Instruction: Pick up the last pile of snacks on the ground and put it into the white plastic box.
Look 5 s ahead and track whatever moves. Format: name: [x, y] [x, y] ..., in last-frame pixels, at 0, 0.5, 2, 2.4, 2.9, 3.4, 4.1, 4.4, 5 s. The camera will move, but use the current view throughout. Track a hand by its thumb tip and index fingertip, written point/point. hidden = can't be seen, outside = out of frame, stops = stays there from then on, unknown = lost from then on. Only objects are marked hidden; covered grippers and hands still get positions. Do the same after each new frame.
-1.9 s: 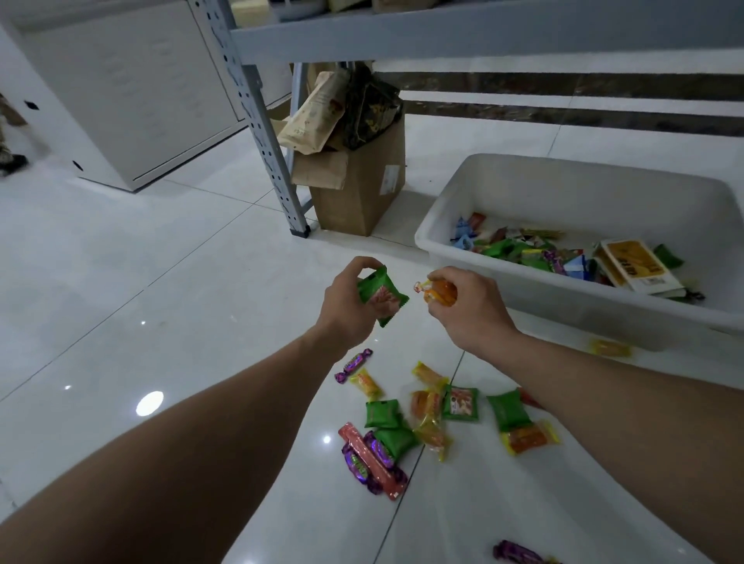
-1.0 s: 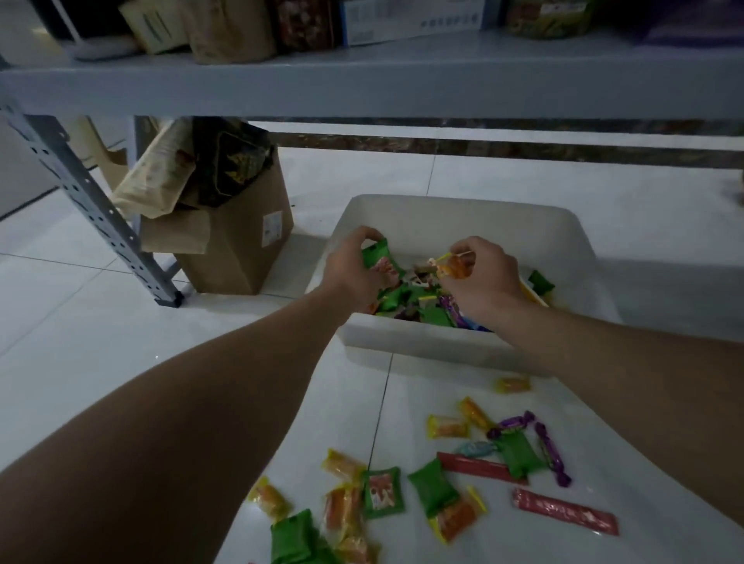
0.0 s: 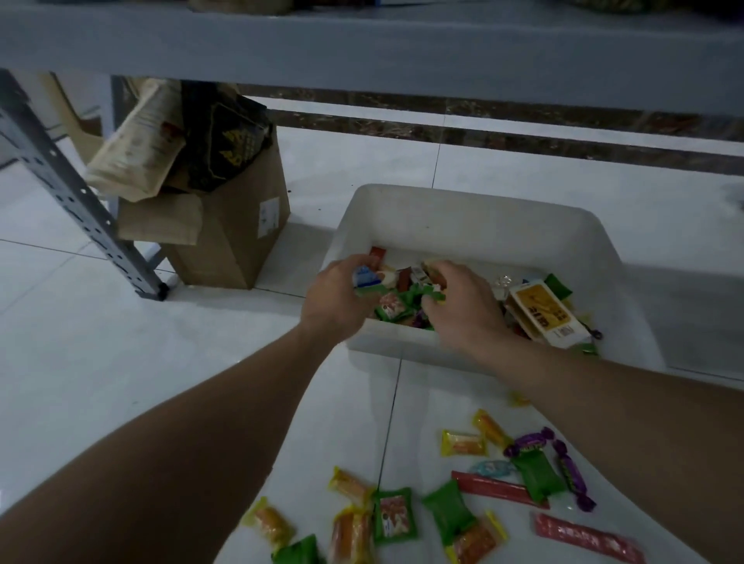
purple candy and yellow candy bunch: [254, 514] [254, 514] [257, 512] [267, 512] [272, 507] [267, 508] [262, 479] [273, 442] [329, 336]
yellow-orange wrapped snacks: [349, 506] [349, 506] [326, 495] [337, 483] [339, 474] [335, 482] [345, 459] [354, 427] [433, 306]
left hand: [380, 288]/[370, 255] [277, 402]/[249, 357] [273, 539]/[258, 470] [282, 530]/[268, 479] [283, 513]/[265, 473] [273, 531]/[260, 494] [277, 501]/[262, 466] [296, 460]/[277, 437] [358, 358]/[334, 315]
right hand: [425, 293]/[430, 266] [334, 426]/[350, 366] [330, 533]/[325, 513] [347, 507]/[337, 487] [346, 494]/[340, 479] [346, 497]/[339, 484] [333, 483]/[336, 449] [329, 457]/[341, 422] [402, 321]/[426, 292]

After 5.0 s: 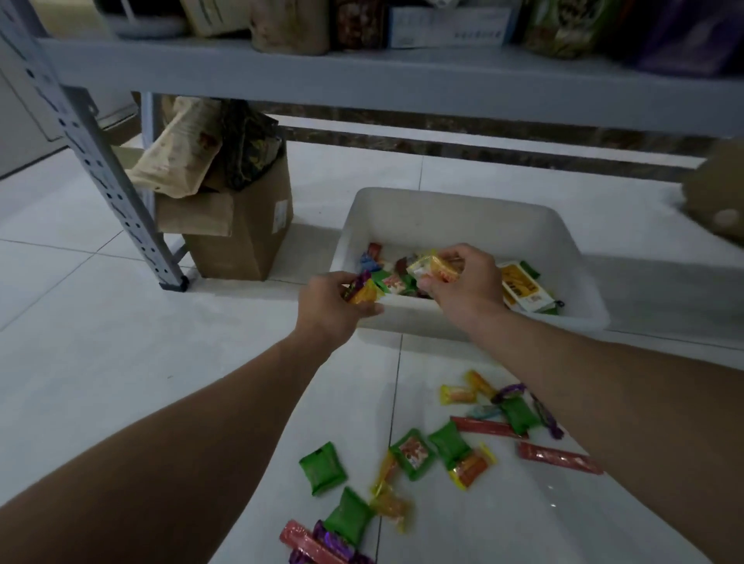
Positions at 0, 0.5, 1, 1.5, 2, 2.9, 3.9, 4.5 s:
purple candy and yellow candy bunch: [362, 290] [434, 252] hidden hidden hidden hidden hidden hidden
yellow-orange wrapped snacks: [437, 269] [502, 246] [501, 248] hidden hidden hidden hidden hidden
green snack packet: [323, 467] [323, 467] [323, 467] [323, 467] [323, 467] [330, 462] [331, 404] [390, 290]
green snack packet with picture: [413, 454] [413, 454] [413, 454] [413, 454] [413, 454] [411, 451] [391, 391] [448, 284]
left hand: [385, 303]/[362, 277] [452, 267]/[430, 248] [449, 265]/[433, 252] [410, 253]/[392, 241] [336, 304]/[312, 285] [334, 467]/[331, 425] [338, 410]/[329, 383] [397, 292]/[383, 273]
right hand: [417, 276]/[433, 255] [485, 252]/[500, 235] [490, 255]/[499, 238] [463, 265]/[471, 246] [382, 306]/[385, 269] [410, 448]/[384, 415] [386, 398]/[394, 392] [439, 283]/[446, 275]

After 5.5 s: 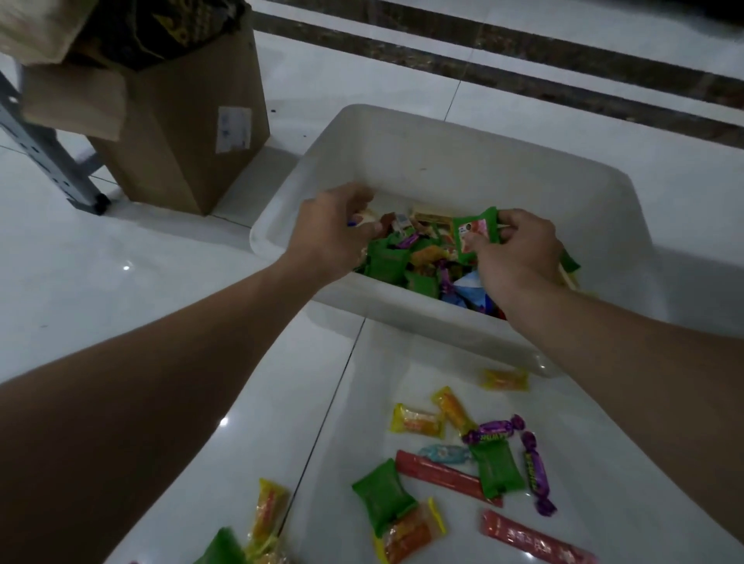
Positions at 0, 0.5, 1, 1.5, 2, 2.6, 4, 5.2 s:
green snack packet with picture: [475, 231] [466, 247] [457, 261] [457, 261] [457, 261] [457, 261] hidden hidden
green snack packet: [222, 550] [222, 550] [222, 550] [222, 550] [230, 550] [216, 507] [395, 208] hidden
pair of yellow wrapped candies: [266, 527] [266, 527] [266, 527] [266, 527] [276, 524] [291, 475] [496, 224] [442, 254]
left hand: [382, 220]/[370, 193] [305, 239]/[291, 190] [159, 417]/[151, 355] [184, 547]/[188, 478] outside/[226, 489] [214, 538]/[208, 495] [408, 208]/[395, 182] [242, 301]/[222, 254]
right hand: [471, 225]/[486, 212] [384, 233]/[406, 191] [197, 437]/[223, 357] outside/[241, 490] outside/[251, 495] [266, 513]/[269, 475] [473, 227]/[501, 194] [313, 291]/[330, 230]

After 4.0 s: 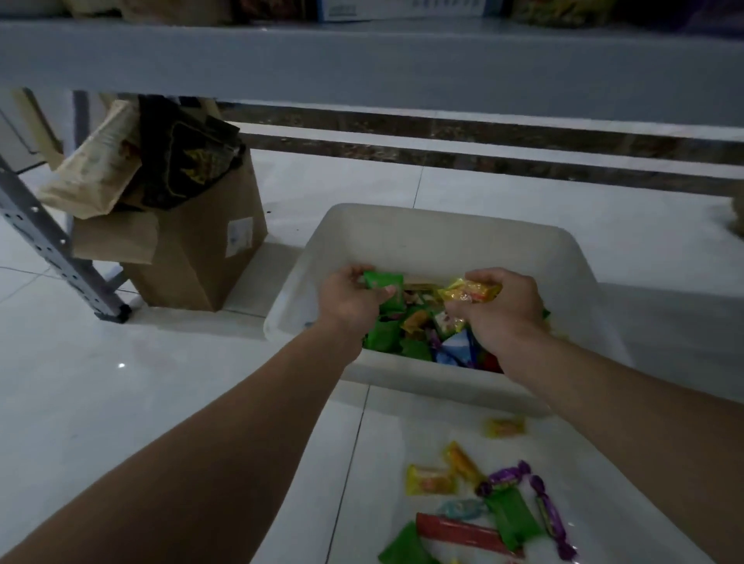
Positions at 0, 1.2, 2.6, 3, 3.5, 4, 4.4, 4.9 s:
pair of yellow wrapped candies: [467, 292] [430, 319] stops
purple wrapped candy: hidden hidden outside outside outside [253, 424] [357, 301] [417, 318]
red stick packet and purple candy bunch: outside outside outside outside outside [306, 441] [437, 303] [497, 310]
left hand: [395, 290]/[381, 272] [272, 386]/[252, 349] outside outside outside [256, 447]/[229, 412] [374, 321]/[355, 292] [428, 289]/[419, 277]
right hand: [448, 299]/[464, 271] [328, 370]/[336, 317] outside outside outside [307, 448]/[306, 415] [429, 307]/[435, 290] [505, 280]/[510, 264]

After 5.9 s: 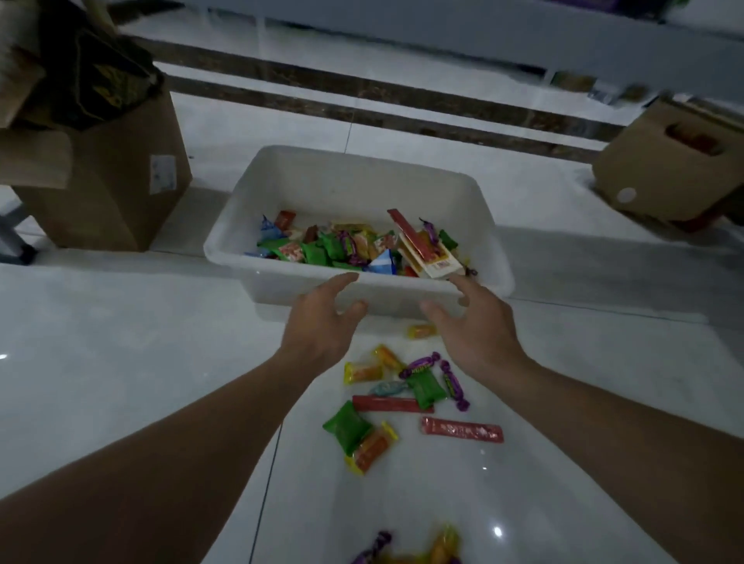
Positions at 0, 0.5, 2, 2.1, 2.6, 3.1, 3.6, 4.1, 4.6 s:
light blue candy and yellow candy bunch: [377, 380] [377, 380] [376, 377] [379, 366] [371, 285] [362, 232] [355, 250] [348, 261] [348, 261]
green packet and purple candy bunch: [432, 387] [432, 387] [432, 369] [434, 358] [449, 278] [439, 235] [414, 238] [383, 265] [383, 265]
left hand: [366, 296]/[355, 269] [401, 400]/[395, 362] [376, 384]/[379, 367] [380, 375]/[381, 359] [379, 289]/[377, 278] [367, 234]/[362, 225] [350, 250]/[350, 239] [355, 262]/[346, 237] [373, 334]/[359, 305]
right hand: [425, 296]/[446, 269] [455, 380]/[478, 354] [423, 385]/[433, 361] [423, 371]/[435, 346] [431, 288]/[449, 273] [419, 240]/[440, 228] [403, 243]/[419, 226] [402, 263]/[411, 239] [423, 343]/[434, 310]

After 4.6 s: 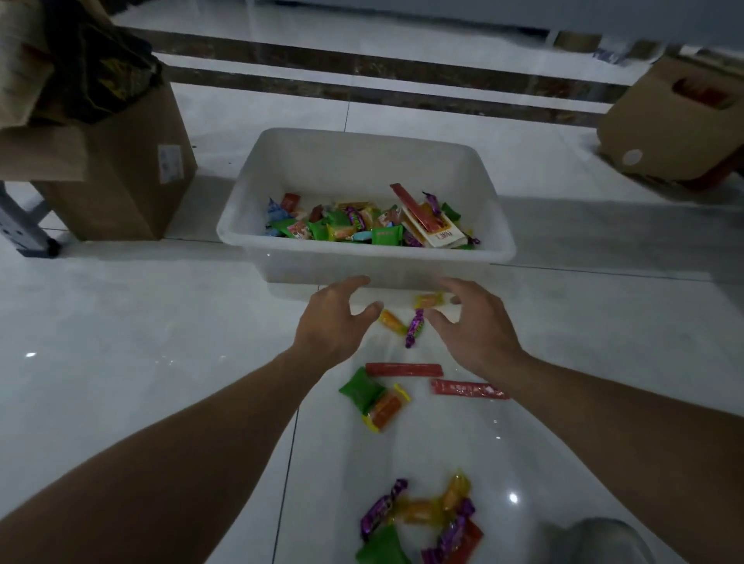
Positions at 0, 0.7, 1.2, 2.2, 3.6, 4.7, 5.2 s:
red stick packet: [403, 370] [403, 370] [418, 361] [385, 233] hidden hidden hidden
red stick packet with white print: [470, 388] [470, 388] [454, 380] [448, 274] hidden hidden hidden
left hand: [382, 299]/[367, 274] [397, 376]/[408, 345] [404, 366]/[403, 361] [369, 249]/[371, 255] [327, 206]/[314, 193] [393, 326]/[398, 300] [384, 328]/[375, 314]
right hand: [429, 305]/[438, 275] [465, 361]/[467, 334] [461, 397]/[457, 389] [433, 265]/[438, 253] [378, 205]/[382, 185] [441, 329]/[441, 302] [437, 320]/[422, 299]

